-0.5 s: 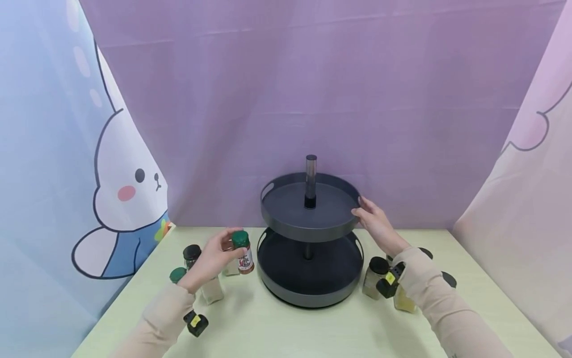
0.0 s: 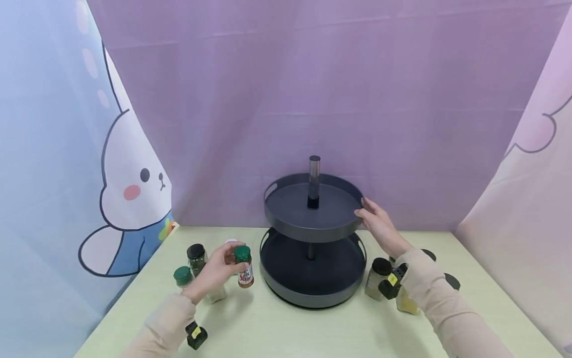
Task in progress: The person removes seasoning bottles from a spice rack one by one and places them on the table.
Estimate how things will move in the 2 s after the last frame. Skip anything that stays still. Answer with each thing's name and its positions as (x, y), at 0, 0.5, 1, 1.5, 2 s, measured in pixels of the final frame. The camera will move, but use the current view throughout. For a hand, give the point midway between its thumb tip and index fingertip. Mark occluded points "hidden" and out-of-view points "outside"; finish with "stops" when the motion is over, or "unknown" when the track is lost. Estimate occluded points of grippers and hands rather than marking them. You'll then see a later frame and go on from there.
green-capped seasoning bottle with reddish spice: (244, 266) (246, 276) (246, 282) (246, 283) hidden
left hand: (246, 255) (247, 266) (247, 272) (246, 274) unknown

